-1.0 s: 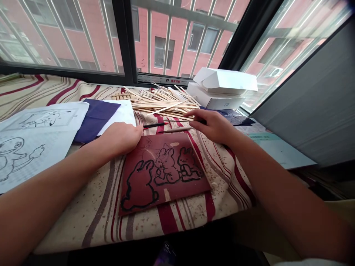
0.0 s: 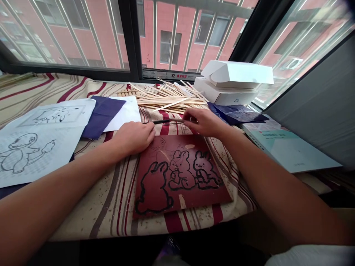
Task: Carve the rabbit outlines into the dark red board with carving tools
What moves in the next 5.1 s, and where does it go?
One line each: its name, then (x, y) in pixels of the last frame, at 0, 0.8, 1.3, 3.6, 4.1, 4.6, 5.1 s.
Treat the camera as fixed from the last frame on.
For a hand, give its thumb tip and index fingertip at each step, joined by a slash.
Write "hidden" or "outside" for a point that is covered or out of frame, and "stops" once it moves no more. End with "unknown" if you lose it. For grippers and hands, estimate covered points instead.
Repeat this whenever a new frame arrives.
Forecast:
black-handled needle file: hidden hidden hidden hidden (202, 110) (199, 106) (196, 113)
slim gray carving knife: (181, 120) (164, 132) (159, 130) (179, 120) (172, 116) (173, 120) (173, 120)
right hand: (184, 124)/(184, 123) (147, 80)/(167, 115) (164, 77)/(165, 126) (173, 86)/(176, 118) (181, 105)/(179, 110) (192, 110)/(193, 108) (180, 119)/(188, 124)

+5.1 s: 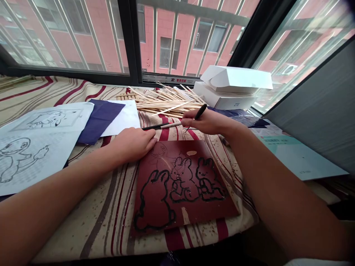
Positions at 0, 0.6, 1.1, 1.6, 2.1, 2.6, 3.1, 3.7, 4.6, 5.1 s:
black-handled needle file: (196, 118) (199, 126) (189, 133) (187, 133) (186, 132) (186, 131) (185, 131) (184, 130) (188, 128) (186, 132)
right hand: (180, 124)/(188, 129) (159, 143)/(163, 145) (159, 159)/(164, 154) (158, 156)/(166, 155) (159, 155)/(166, 156) (160, 155)/(168, 155) (158, 158)/(167, 155) (158, 152)/(168, 155) (160, 155)/(170, 153) (159, 155)/(167, 155)

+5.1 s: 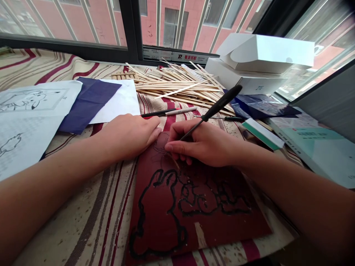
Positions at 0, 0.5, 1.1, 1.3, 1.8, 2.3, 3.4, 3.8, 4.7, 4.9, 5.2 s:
black-handled needle file: (203, 120) (202, 116) (207, 126) (205, 124) (203, 124) (206, 127) (204, 121) (206, 124) (206, 126) (206, 128) (206, 125)
right hand: (164, 150)/(174, 151) (166, 146)/(177, 151) (160, 154)/(172, 154) (160, 153)/(172, 154) (162, 150)/(172, 155) (161, 151)/(172, 155) (161, 149)/(173, 151) (162, 149)/(174, 153) (161, 150)/(172, 154) (161, 151)/(171, 157) (162, 148)/(174, 154)

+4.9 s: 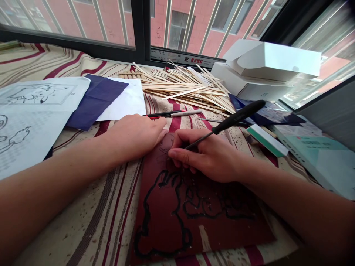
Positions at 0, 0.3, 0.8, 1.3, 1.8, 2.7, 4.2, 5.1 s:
right hand: (168, 152)/(177, 159) (168, 149)/(180, 155) (167, 155)/(177, 161) (167, 166)/(179, 169) (165, 154)/(181, 154) (169, 150)/(182, 153) (167, 151)/(180, 155) (167, 159)/(179, 161)

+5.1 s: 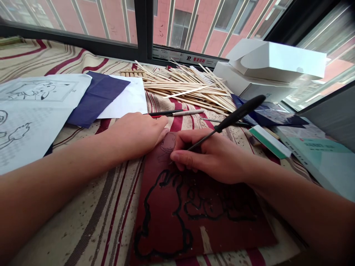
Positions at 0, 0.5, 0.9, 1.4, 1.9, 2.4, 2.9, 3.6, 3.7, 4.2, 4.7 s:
black-handled needle file: (216, 130) (220, 131) (220, 133) (217, 125) (219, 130) (219, 135) (216, 128) (211, 133) (210, 134) (227, 114) (247, 102)
right hand: (168, 158)/(180, 161) (169, 149)/(179, 157) (168, 154)/(179, 161) (169, 154)/(181, 158) (169, 150)/(180, 156) (168, 159)/(178, 165) (168, 162)/(180, 162) (158, 161)/(170, 162) (157, 162)/(170, 163) (163, 137)/(184, 145) (179, 130)/(195, 136)

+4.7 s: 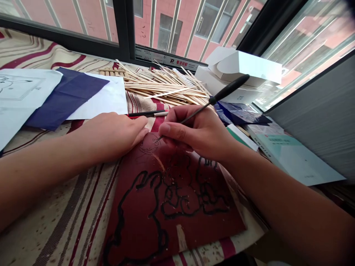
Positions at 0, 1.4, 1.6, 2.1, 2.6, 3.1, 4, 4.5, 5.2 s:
black-handled needle file: (210, 102) (206, 124) (206, 125) (207, 125) (207, 125) (209, 126) (210, 125) (210, 124) (213, 123)
left hand: (144, 130)/(140, 132) (144, 132)/(135, 136) stops
right hand: (149, 130)/(170, 136) (161, 147)/(171, 150) (163, 146)/(172, 151) (162, 145)/(172, 151) (161, 148)/(172, 151) (163, 147)/(173, 152) (165, 148)/(178, 153) (166, 148)/(178, 153) (170, 148)/(184, 153)

